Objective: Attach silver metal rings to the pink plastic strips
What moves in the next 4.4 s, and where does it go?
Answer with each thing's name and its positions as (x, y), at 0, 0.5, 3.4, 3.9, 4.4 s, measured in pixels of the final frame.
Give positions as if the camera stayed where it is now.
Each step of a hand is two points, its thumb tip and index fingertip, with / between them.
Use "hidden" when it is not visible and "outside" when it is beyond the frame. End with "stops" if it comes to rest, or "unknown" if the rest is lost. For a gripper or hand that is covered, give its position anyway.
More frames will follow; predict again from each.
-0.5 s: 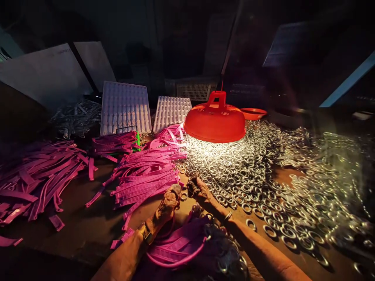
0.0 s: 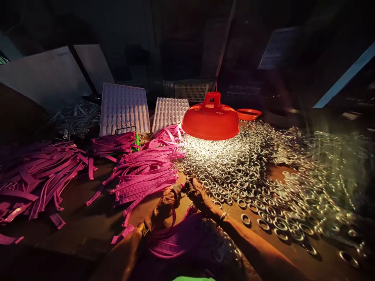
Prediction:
pink plastic strip: hidden hidden hidden (145, 179) (153, 190)
left hand: (183, 189)/(179, 195) (184, 190)/(183, 194) (165, 182)/(164, 176) (147, 159)/(146, 157) (156, 194)/(157, 189)

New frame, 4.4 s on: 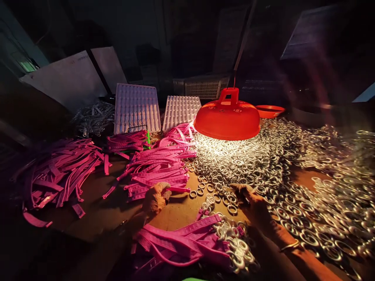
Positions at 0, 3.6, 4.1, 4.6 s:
pink plastic strip: (164, 188) hidden (151, 199) (149, 199)
silver metal ring: hidden (194, 175) (192, 185) (190, 184)
right hand: (240, 194)/(234, 190) (193, 175)/(193, 173) (194, 189)/(190, 187) (191, 187)/(191, 188)

